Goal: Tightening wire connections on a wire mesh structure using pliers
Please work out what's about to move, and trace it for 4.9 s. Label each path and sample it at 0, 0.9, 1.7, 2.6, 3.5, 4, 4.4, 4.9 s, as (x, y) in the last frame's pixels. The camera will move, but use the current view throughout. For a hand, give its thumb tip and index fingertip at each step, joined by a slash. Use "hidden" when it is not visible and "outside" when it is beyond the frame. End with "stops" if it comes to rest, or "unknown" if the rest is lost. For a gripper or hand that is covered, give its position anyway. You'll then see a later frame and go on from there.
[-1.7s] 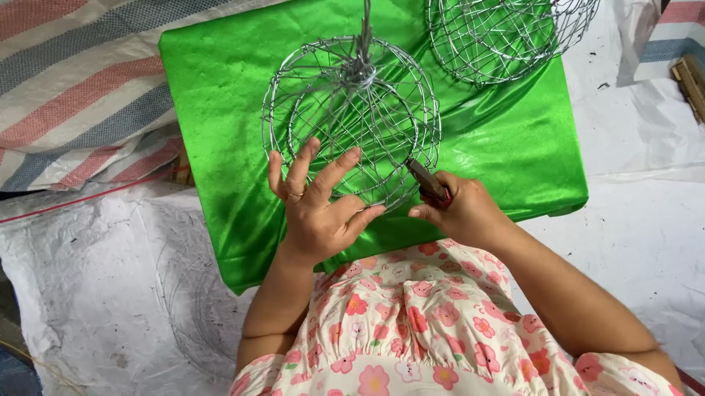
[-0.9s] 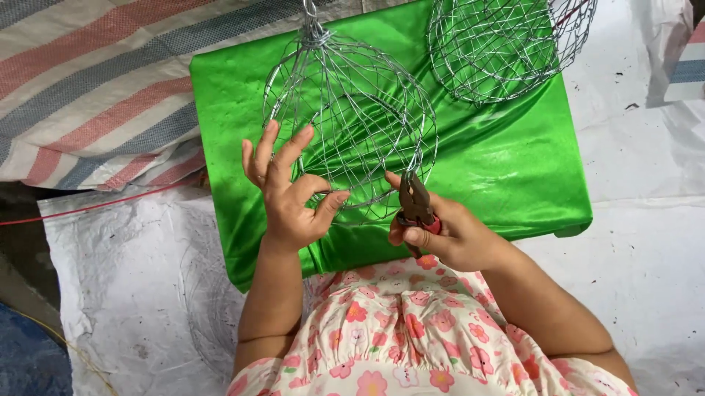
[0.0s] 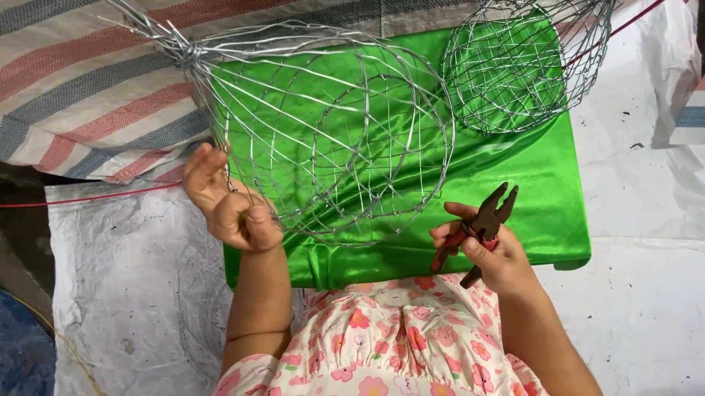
wire mesh basket with hook: (331, 132) (374, 141) (366, 146) (378, 145) (370, 142) (366, 138) (365, 140) (370, 138)
red-handled pliers: (483, 227) (455, 233) (411, 239) (435, 205) (460, 207) (447, 182) (441, 193) (445, 183)
left hand: (262, 213)/(254, 210) (335, 209)/(325, 188) (403, 171)/(386, 181) (428, 162)/(414, 171) (402, 255)/(395, 241) (401, 215)/(395, 198) (392, 207)/(388, 213) (394, 206)/(390, 213)
right hand: (462, 239)/(450, 201) (443, 241)/(433, 213) (407, 259)/(397, 252) (438, 220)/(443, 199) (458, 218)/(459, 184) (464, 177)/(453, 142) (456, 186)/(460, 162) (453, 200)/(455, 179)

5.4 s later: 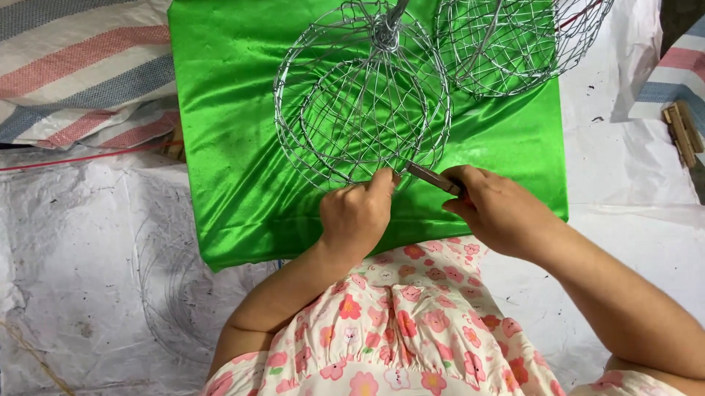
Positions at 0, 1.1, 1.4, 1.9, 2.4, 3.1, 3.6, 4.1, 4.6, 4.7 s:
red-handled pliers: (446, 184) (443, 194) (424, 215) (414, 217) (419, 223) (444, 215) (425, 221) (415, 225) stops
left hand: (397, 178)/(386, 180) (396, 180)/(393, 184) (385, 183)/(388, 182) (399, 198)/(387, 182) (394, 189)/(386, 185) (391, 159)/(392, 156) (404, 148)/(383, 141) (401, 148)/(390, 133) (410, 148)/(390, 122) (406, 143)/(392, 121)
right hand: (445, 209)/(449, 181) (431, 219)/(440, 198) (417, 233)/(407, 230) (415, 223)/(397, 227) (435, 217)/(408, 236) (439, 234)/(418, 215) (420, 240)/(402, 215) (412, 245)/(395, 222) stops

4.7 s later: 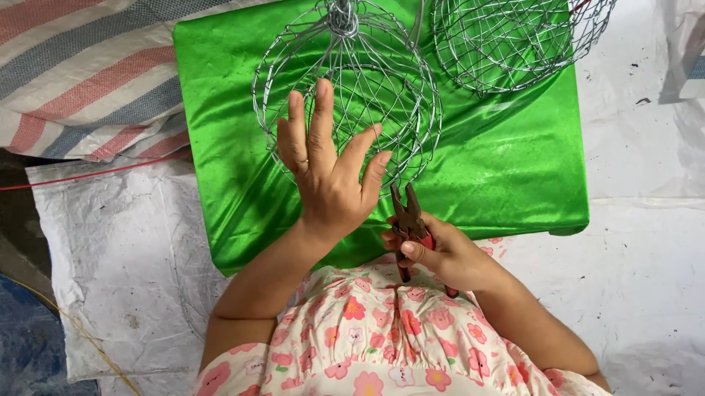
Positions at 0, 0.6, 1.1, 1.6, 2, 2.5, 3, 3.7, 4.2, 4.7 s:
wire mesh basket with hook: (347, 92) (353, 94) (358, 100) (358, 102) (358, 98) (356, 96) (356, 98) (357, 110) (363, 106) (369, 100)
red-handled pliers: (411, 228) (410, 224) (408, 221) (396, 220) (397, 217) (401, 222) (398, 225) (396, 227) (396, 246) (435, 201)
left hand: (391, 147)/(380, 124) (382, 140)/(375, 138) (366, 135)/(353, 134) (379, 156)/(380, 143) (394, 150)/(382, 144) (377, 149)/(372, 121) (372, 152)/(376, 113) (340, 189)/(327, 183) (348, 183)/(336, 175) (393, 141)/(399, 134)
right hand: (406, 247)/(392, 224) (406, 245)/(389, 223) (405, 241)/(390, 217) (391, 239)/(377, 216) (391, 236)/(378, 214) (396, 243)/(384, 223) (395, 244)/(383, 224) (387, 238)/(381, 231) (390, 268)/(378, 258) (423, 223)/(411, 197)

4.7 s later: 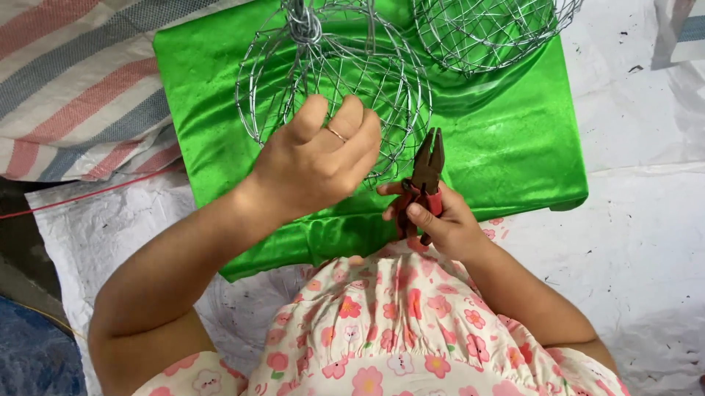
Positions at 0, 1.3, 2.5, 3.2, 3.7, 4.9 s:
wire mesh basket with hook: (334, 88) (355, 121) (378, 133) (376, 142) (370, 150) (368, 144)
red-handled pliers: (423, 187) (452, 188) (476, 215) (471, 186) (465, 202) (461, 217)
left hand: (363, 128)/(369, 120) (388, 158)/(350, 170) (424, 142)/(419, 143) (420, 161)/(413, 165) (411, 189)/(402, 192) (410, 197)/(402, 205)
right hand: (412, 210)/(398, 185) (435, 226)/(416, 196) (474, 248)/(460, 221) (489, 207)/(474, 158) (487, 222)/(469, 176) (479, 229)/(468, 194)

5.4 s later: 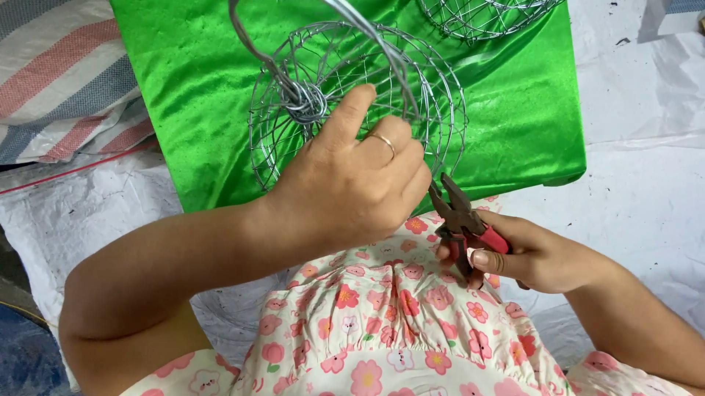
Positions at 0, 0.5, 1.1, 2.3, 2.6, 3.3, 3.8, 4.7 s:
wire mesh basket with hook: (357, 121) (350, 95) (372, 96) (377, 91) (376, 92) (375, 88) (379, 105) (372, 120)
red-handled pliers: (465, 225) (434, 196) (433, 208) (412, 206) (412, 203) (420, 201) (413, 201) (418, 203)
left hand: (408, 160)/(400, 170) (406, 100)/(403, 109) (418, 139)/(415, 139) (408, 127)/(409, 121) (410, 121)/(409, 119) (395, 109)/(400, 121) (409, 138)/(407, 149) (406, 149)/(408, 148)
right hand: (472, 256)/(445, 251) (455, 228)/(408, 202) (446, 238)/(416, 242) (411, 229)/(387, 226) (410, 224)/(391, 225) (425, 239)/(397, 217) (416, 233)/(398, 218) (420, 230)/(410, 218)

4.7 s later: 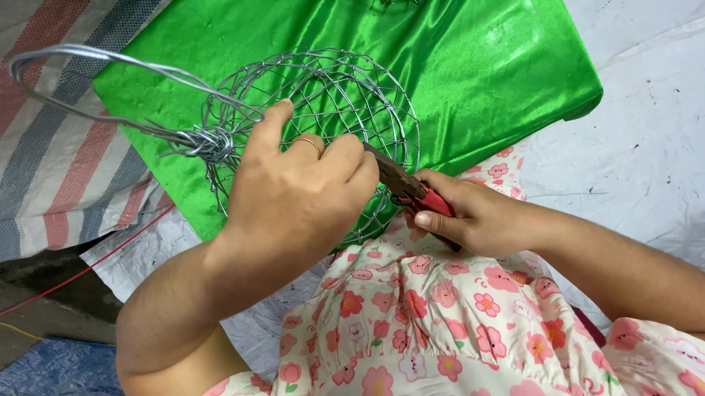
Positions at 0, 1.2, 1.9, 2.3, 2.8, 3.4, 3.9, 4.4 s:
wire mesh basket with hook: (308, 143) (226, 216) (169, 156) (200, 102) (222, 94) (232, 90) (236, 88) (255, 82)
red-handled pliers: (413, 194) (396, 182) (375, 173) (362, 140) (387, 139) (386, 143) (401, 143) (392, 155)
left hand: (352, 158)/(355, 157) (275, 270)/(227, 230) (201, 224)/(205, 214) (217, 170)/(222, 152) (276, 153)/(254, 136) (301, 159)/(260, 137) (299, 173)/(249, 165) (293, 176)/(279, 174)
right hand: (420, 221)/(410, 210) (399, 210)/(369, 170) (371, 206)/(344, 154) (359, 159)/(339, 118) (380, 159)/(364, 121) (380, 162)/(366, 127) (393, 164)/(380, 125) (385, 174)/(371, 141)

